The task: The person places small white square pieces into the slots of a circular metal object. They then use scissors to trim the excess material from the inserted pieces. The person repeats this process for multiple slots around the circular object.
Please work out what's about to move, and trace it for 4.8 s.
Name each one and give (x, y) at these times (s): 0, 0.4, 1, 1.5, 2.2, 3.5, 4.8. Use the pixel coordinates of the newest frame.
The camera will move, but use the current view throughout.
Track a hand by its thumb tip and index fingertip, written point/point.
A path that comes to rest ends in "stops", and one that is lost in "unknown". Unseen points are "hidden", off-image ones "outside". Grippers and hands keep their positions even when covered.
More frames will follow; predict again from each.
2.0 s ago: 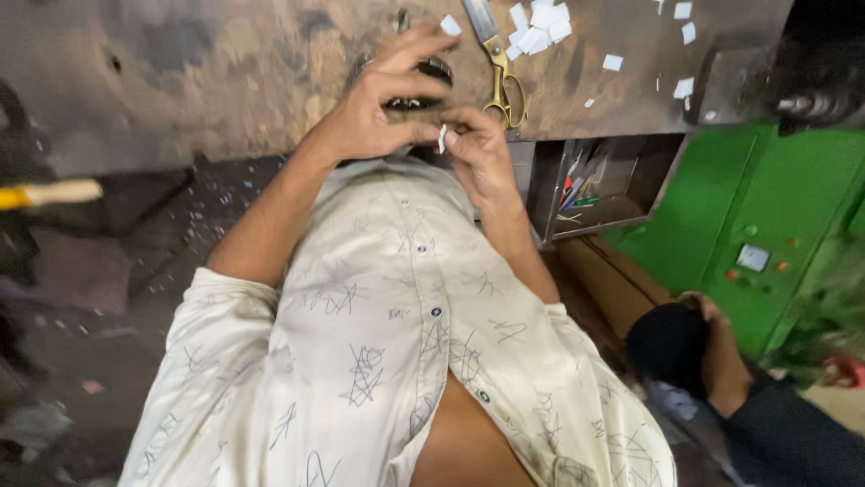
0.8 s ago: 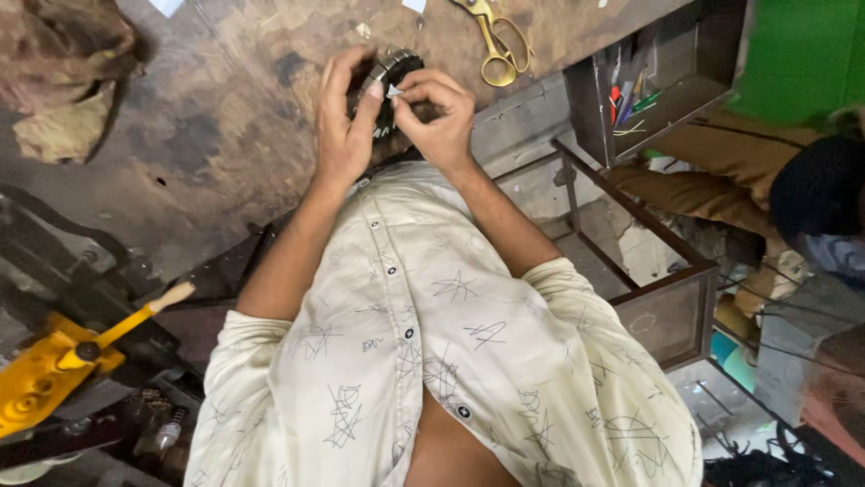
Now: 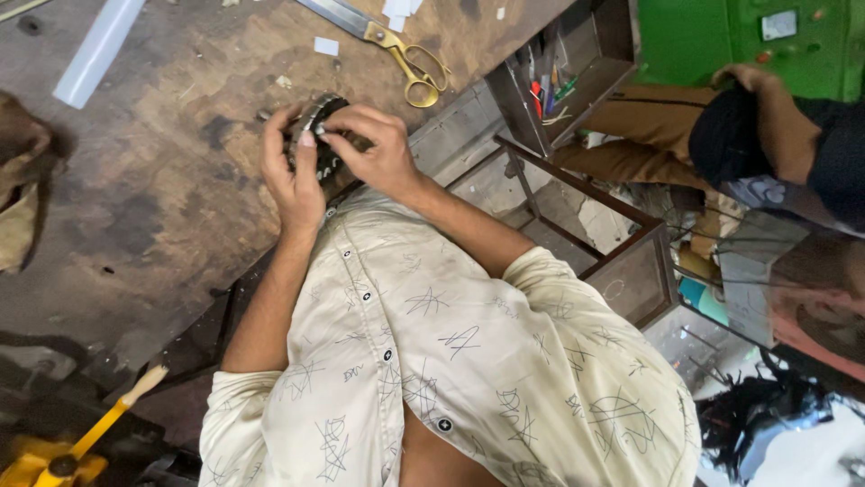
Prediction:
round slotted metal rotor: (316, 134) (321, 136) (304, 148) (305, 145) (319, 122) (297, 159) (297, 159)
gold-handled scissors: (378, 37) (378, 37) (378, 37) (378, 37) (378, 37) hidden (349, 26)
small white square piece: hidden hidden hidden hidden outside hidden (300, 93)
left hand: (306, 136)/(293, 111) (313, 137)/(280, 114) (288, 156)/(237, 136) (282, 151)/(235, 130) (298, 126)/(252, 94) (395, 152)/(397, 135) (295, 103)/(284, 79)
right hand: (328, 135)/(327, 123) (391, 87)/(400, 54) outside outside outside (396, 90)/(412, 96) (394, 74)/(367, 44)

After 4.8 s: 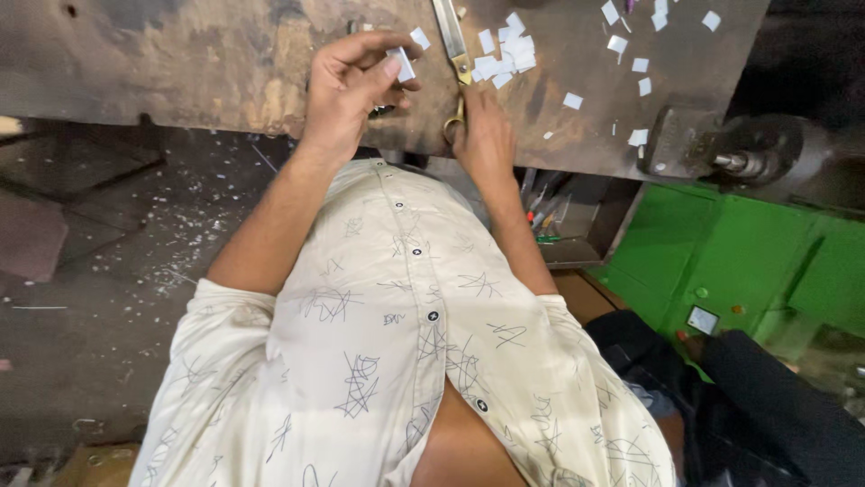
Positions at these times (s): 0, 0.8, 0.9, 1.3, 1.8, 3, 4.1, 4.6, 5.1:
gold-handled scissors: (462, 69) (446, 157) (438, 159) (439, 145) (408, 151) (400, 152) (463, 59) stops
small white square piece: (401, 64) (372, 13) (378, 10) (397, 22) (374, 41) (376, 40) (429, 108) (392, 67) hidden
left hand: (392, 65)/(400, 45) (365, 5)/outside (372, 2)/outside outside (376, 44)/(377, 23) (383, 50)/(380, 33) (378, 72)/(379, 54) (359, 73)/(378, 64) (367, 70)/(364, 36)
right hand: (462, 126)/(464, 91) (508, 199)/(452, 205) (496, 193)/(446, 204) (503, 183)/(456, 195) (498, 189)/(454, 198) (451, 193)/(456, 199) (431, 119)/(437, 106) (390, 79)/(394, 75) (384, 74)/(392, 75)

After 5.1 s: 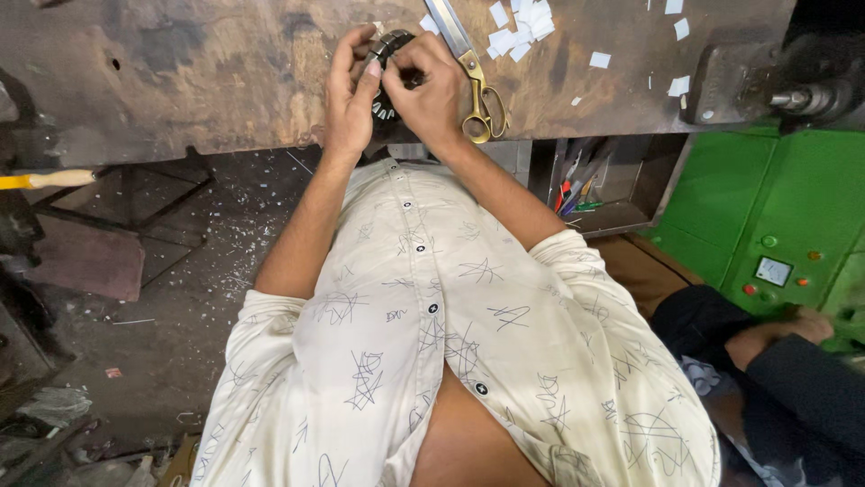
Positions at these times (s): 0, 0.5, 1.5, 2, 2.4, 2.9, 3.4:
round slotted metal rotor: (388, 78) (391, 84) (376, 87) (370, 102) stops
gold-handled scissors: (469, 62) (469, 62) (469, 62) (443, 65) (438, 94) (410, 123) (397, 124)
small white square piece: hidden hidden (419, 51) (352, 38) (353, 36) (360, 27) (359, 23)
left hand: (377, 64)/(370, 30) (372, 73)/(364, 37) (393, 66)/(378, 34) (348, 37)/(348, 21) (350, 36)/(353, 10) (357, 32)/(358, 12) (367, 29)/(359, 15)
right hand: (395, 65)/(403, 65) (391, 69)/(396, 45) (424, 57)/(428, 33) (483, 116)/(479, 81) (500, 124)/(479, 140) (502, 148)/(462, 162) (483, 130)/(458, 160)

